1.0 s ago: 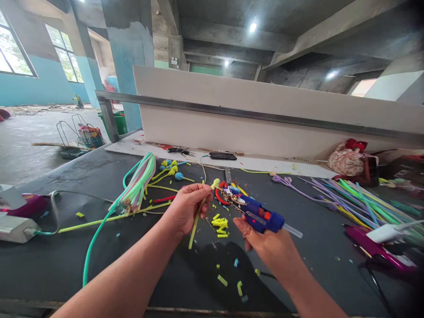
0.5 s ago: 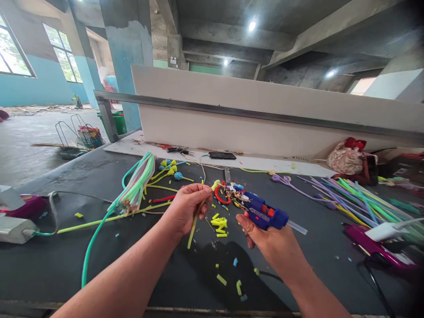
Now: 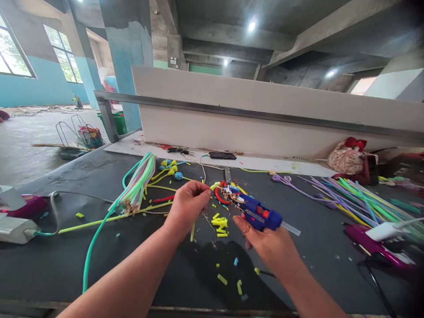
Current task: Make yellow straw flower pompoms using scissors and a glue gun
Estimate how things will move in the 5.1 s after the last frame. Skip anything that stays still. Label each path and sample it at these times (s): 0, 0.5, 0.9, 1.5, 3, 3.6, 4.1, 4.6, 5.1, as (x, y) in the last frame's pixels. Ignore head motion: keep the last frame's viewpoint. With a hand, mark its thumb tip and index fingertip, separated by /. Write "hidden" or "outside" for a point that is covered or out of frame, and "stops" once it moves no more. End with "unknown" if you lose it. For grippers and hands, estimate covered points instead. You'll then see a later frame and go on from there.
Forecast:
blue hot glue gun: (256, 213) (250, 215) (255, 212) (254, 211) (258, 212) (274, 203) (274, 213) (267, 210) (261, 202)
yellow pipe-cleaner flower stem with bud: (197, 212) (199, 208) (199, 209) (197, 209) (189, 216) (199, 222) (209, 240) (212, 245) (220, 228)
left hand: (211, 191)/(209, 192) (210, 193)/(210, 195) (211, 194)/(210, 195) (211, 190)/(208, 193) (209, 194)/(208, 197) (220, 206)/(220, 210) (234, 230)/(231, 238) (240, 235)/(236, 239) (234, 222)/(233, 226)
right hand: (237, 216)/(241, 228) (235, 216)/(239, 228) (237, 215)/(242, 227) (237, 216)/(239, 225) (239, 218)/(242, 227) (250, 206)/(251, 218) (248, 222)/(245, 222) (247, 220)/(249, 225) (244, 210)/(249, 219)

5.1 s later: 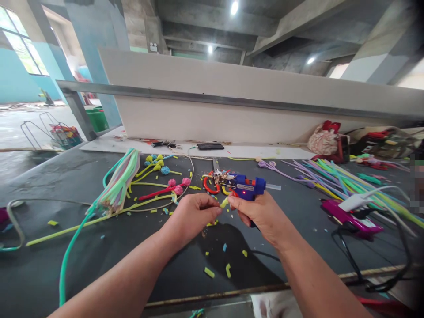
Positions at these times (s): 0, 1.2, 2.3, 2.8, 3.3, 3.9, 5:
blue hot glue gun: (244, 187) (243, 190) (245, 189) (239, 194) (244, 189) (244, 192) (244, 193)
yellow pipe-cleaner flower stem with bud: (207, 217) (188, 191) (190, 192) (187, 190) (186, 206) (186, 212) (185, 214)
left hand: (220, 209)/(219, 213) (196, 184)/(197, 188) (194, 186)/(196, 190) (197, 181)/(196, 185) (197, 181)/(194, 186) (194, 185)/(192, 187) (194, 187)/(189, 190)
right hand: (229, 196)/(234, 205) (224, 198)/(230, 207) (226, 198)/(231, 206) (222, 201)/(228, 210) (225, 196)/(226, 203) (223, 200)/(225, 206) (225, 200)/(227, 208)

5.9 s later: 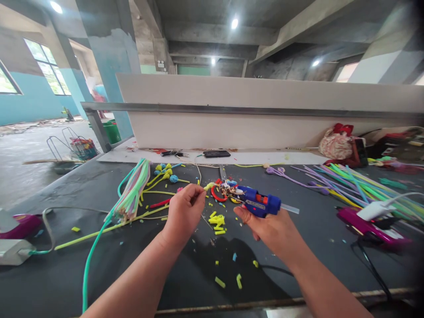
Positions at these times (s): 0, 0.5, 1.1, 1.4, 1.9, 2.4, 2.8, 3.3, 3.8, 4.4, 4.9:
blue hot glue gun: (255, 201) (251, 201) (262, 199) (265, 197) (257, 204) (256, 205) (268, 208) (271, 220) (293, 233) stops
yellow pipe-cleaner flower stem with bud: (197, 203) (198, 203) (194, 207) (194, 217) (187, 214) (185, 213) (185, 212) (188, 211) (191, 214) (198, 221) (208, 219)
short yellow pipe-cleaner piece: hidden hidden hidden hidden hidden hidden hidden hidden (212, 220) (227, 208) (228, 209)
left hand: (203, 194)/(204, 197) (201, 196)/(205, 200) (207, 188)/(205, 194) (206, 189)/(205, 195) (204, 193)/(205, 197) (202, 192)/(202, 196) (197, 186)/(195, 190) (199, 186)/(198, 191) (203, 190)/(202, 196) (215, 200)/(210, 205) (220, 211)/(218, 214)
right hand: (236, 207)/(235, 208) (235, 207)/(236, 208) (237, 206)/(238, 211) (239, 204)/(238, 208) (234, 209)/(234, 213) (233, 211)/(235, 215) (270, 218)/(264, 205) (282, 223)/(267, 208) (218, 219)/(213, 222) (232, 209)/(226, 210) (236, 209)/(235, 215)

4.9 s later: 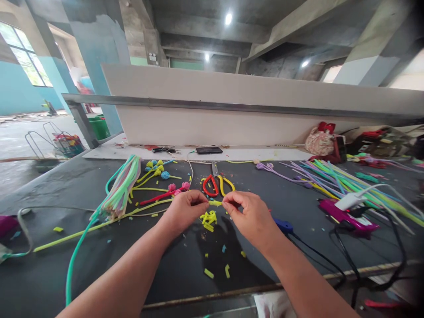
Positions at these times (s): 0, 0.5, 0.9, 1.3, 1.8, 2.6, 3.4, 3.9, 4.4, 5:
yellow pipe-cleaner flower stem with bud: (197, 213) (197, 213) (198, 213) (200, 210) (201, 209) (199, 209) (198, 209) (187, 209) (187, 215) (191, 227)
short yellow pipe-cleaner piece: (217, 203) (214, 205) (214, 206) (215, 203) (214, 201) (213, 199) (212, 198) (202, 185) (207, 191) (216, 208)
left hand: (209, 205)/(208, 208) (211, 207)/(209, 210) (211, 206)/(207, 212) (211, 204)/(207, 210) (212, 204)/(209, 210) (210, 202)/(206, 207) (210, 201)/(206, 207) (198, 188)/(193, 196) (201, 191)/(196, 201) (210, 205)/(202, 214)
right hand: (225, 203)/(224, 208) (222, 206)/(220, 210) (221, 206)/(221, 210) (218, 201)/(217, 201) (216, 197)/(216, 200) (212, 203)/(214, 196) (214, 198)/(214, 198) (225, 208)/(217, 206) unknown

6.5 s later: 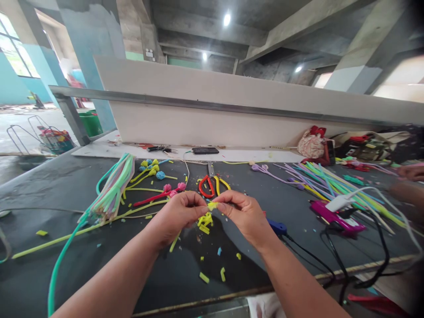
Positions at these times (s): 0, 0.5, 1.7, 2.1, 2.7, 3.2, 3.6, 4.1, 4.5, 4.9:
short yellow pipe-cleaner piece: (213, 206) (213, 206) (206, 197) (206, 201) stops
left hand: (211, 208)/(205, 209) (211, 209)/(211, 208) (203, 199)/(197, 204) (205, 202)/(199, 207) stops
right hand: (215, 203)/(213, 204) (216, 205)/(214, 206) (219, 194)/(217, 196) (215, 202)/(210, 204) (215, 202)/(210, 204) (214, 204)/(208, 200) (214, 205)/(212, 204) (213, 204)/(212, 204) (213, 204)/(211, 208) (211, 203)/(210, 207)

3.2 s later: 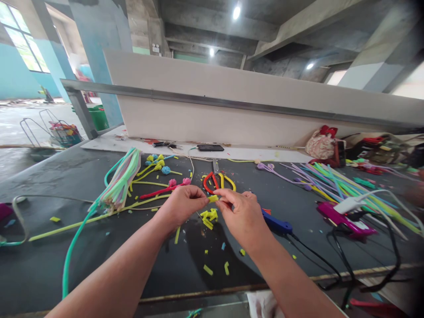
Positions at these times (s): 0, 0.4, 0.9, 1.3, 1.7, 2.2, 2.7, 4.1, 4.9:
yellow pipe-cleaner flower stem with bud: (189, 214) (189, 214) (189, 214) (189, 214) (189, 214) (197, 211) (200, 210) (188, 210) (192, 215)
short yellow pipe-cleaner piece: (213, 199) (213, 198) (214, 198) (213, 198) (212, 199) (217, 198) (218, 200) (210, 189) (214, 197)
left hand: (213, 198)/(206, 206) (213, 199)/(207, 205) (211, 200)/(205, 207) (212, 200)/(206, 206) (211, 200)/(205, 205) (209, 201)/(217, 198) (211, 201)/(217, 201) (209, 194)/(202, 197) (214, 197)/(206, 200)
right hand: (220, 200)/(214, 196) (221, 201)/(219, 200) (219, 200)/(218, 200) (220, 200)/(218, 204) (217, 199)/(216, 203) (220, 198)/(221, 203) (223, 198)/(227, 207) (218, 207)/(215, 206) (223, 198)/(219, 200)

